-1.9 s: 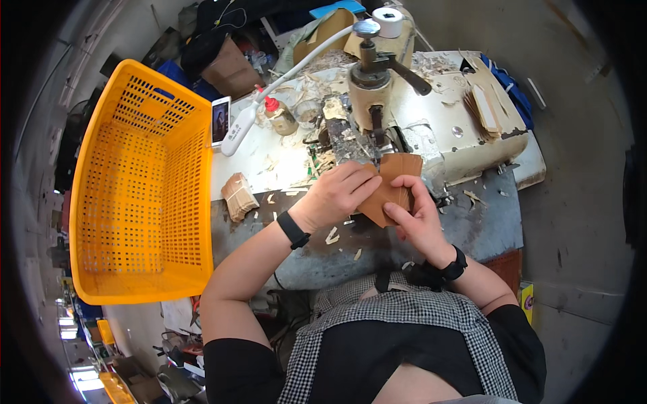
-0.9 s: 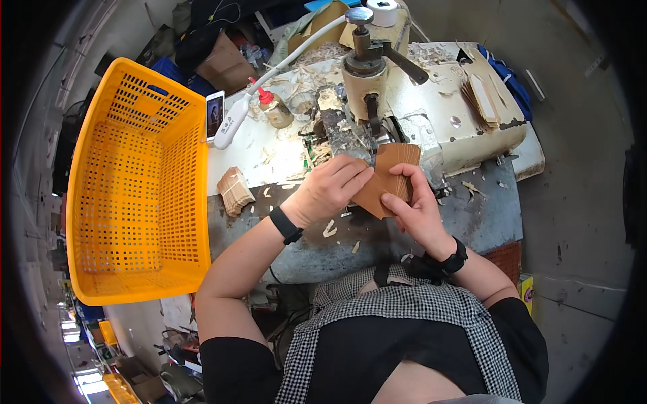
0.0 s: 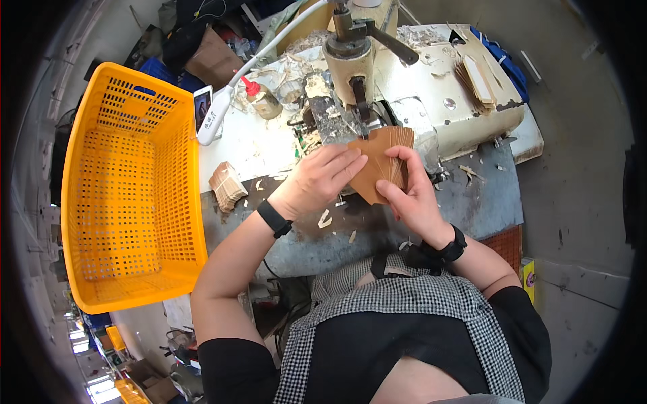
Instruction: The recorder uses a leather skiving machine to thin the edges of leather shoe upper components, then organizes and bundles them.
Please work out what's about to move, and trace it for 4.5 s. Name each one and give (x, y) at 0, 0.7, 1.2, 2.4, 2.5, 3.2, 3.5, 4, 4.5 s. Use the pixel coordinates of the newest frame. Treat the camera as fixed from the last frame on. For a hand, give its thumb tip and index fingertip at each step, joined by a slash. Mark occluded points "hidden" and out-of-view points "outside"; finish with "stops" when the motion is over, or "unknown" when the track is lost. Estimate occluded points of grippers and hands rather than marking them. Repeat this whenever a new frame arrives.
stack of brown leather pieces: (382, 164) (382, 162) (401, 230) (344, 176) (344, 175) (350, 182) (349, 183) (349, 167) (353, 166)
left hand: (342, 177)/(362, 155) (344, 168)/(360, 152) (382, 236)/(403, 204) (340, 161)/(334, 167) (340, 159)/(334, 165) (342, 167)/(337, 169) (342, 168)/(338, 171) (343, 150)/(340, 155) (341, 151)/(340, 154)
right hand: (381, 184)/(390, 156) (384, 184)/(392, 156) (413, 243)/(400, 212) (423, 155)/(425, 135) (421, 156)/(422, 135) (392, 147)/(394, 137) (397, 138)/(399, 129) (402, 150)/(411, 125) (404, 153)/(392, 126)

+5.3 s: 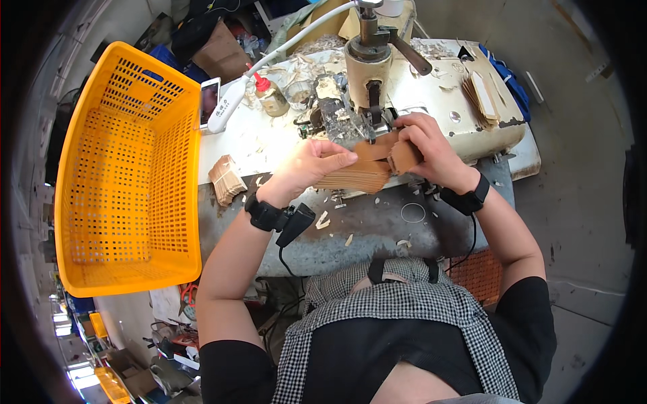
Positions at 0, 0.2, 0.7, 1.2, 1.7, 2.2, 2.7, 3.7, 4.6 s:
stack of brown leather pieces: (356, 172) (348, 174) (352, 177) (355, 181) (347, 178) (343, 175) (350, 175) (357, 178) (356, 177)

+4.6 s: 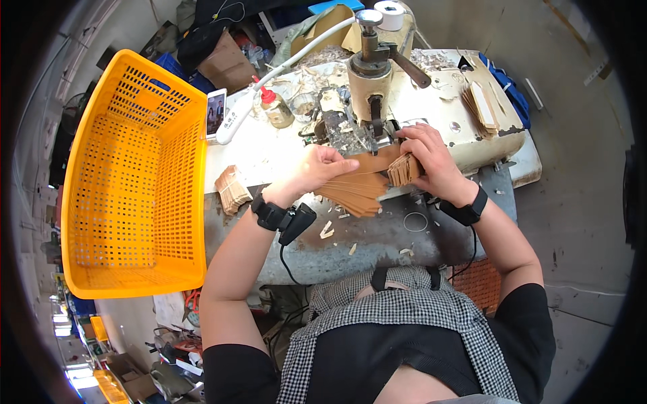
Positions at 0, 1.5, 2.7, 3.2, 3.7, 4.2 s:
stack of brown leather pieces: (360, 188) (412, 164) (410, 168) (435, 158) (413, 211) (379, 236)
left hand: (351, 170)/(343, 175) (349, 168)/(343, 175) (340, 160)/(336, 156) (391, 191)/(381, 169) (395, 237)/(404, 204) (370, 247)/(370, 224)
right hand: (410, 173)/(407, 148) (413, 173)/(415, 146) (416, 175)/(414, 148) (420, 172)/(427, 144) (406, 218)/(401, 201) (391, 256)/(381, 219)

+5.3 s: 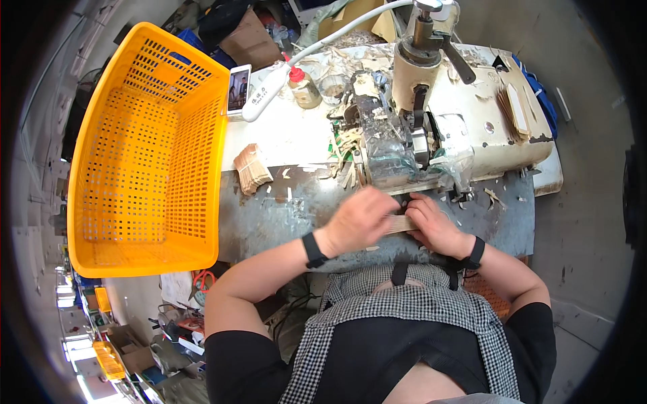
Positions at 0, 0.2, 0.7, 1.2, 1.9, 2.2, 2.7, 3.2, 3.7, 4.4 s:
stack of brown leather pieces: (400, 223) (399, 222) (407, 215) (410, 203) (394, 183) (376, 185) (386, 185) (393, 179) (390, 182) (373, 182)
left hand: (387, 214)/(392, 200) (334, 136)/(334, 120) (330, 109)/(337, 100) (403, 201)/(403, 173) (386, 170)/(386, 172) (375, 158)/(370, 167) (382, 164)/(377, 169) (389, 156)/(384, 162) (387, 160)/(382, 163) (370, 155)/(370, 161)
right hand: (414, 233)/(407, 212) (418, 233)/(414, 212) (422, 232)/(424, 208) (419, 224)/(418, 199) (442, 178)/(449, 165) (453, 174)/(461, 160) (442, 164)/(434, 136) (446, 156)/(443, 141) (439, 172)/(439, 149) (439, 174)/(443, 146)

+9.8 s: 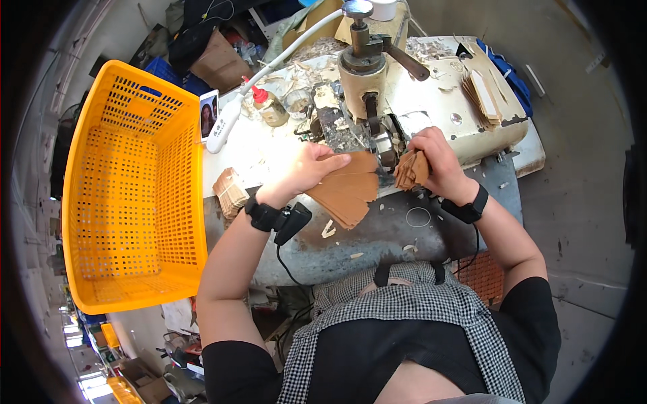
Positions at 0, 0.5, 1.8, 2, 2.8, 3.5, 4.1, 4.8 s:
stack of brown leather pieces: (347, 190) (411, 170) (405, 168) (409, 167) (414, 171) (464, 139) (463, 186) (438, 193)
left hand: (347, 162)/(337, 173) (347, 163)/(337, 176) (354, 162)/(344, 173) (353, 165)/(345, 176) (339, 157)/(334, 158) (392, 187)/(392, 186) (454, 192)/(464, 193) (439, 194)/(451, 190)
right hand: (408, 169)/(412, 147) (410, 169)/(410, 146) (407, 168)/(406, 144) (409, 169)/(410, 144) (413, 166)/(414, 144) (471, 135)/(437, 120) (462, 192)/(434, 163) (498, 127)/(495, 119)

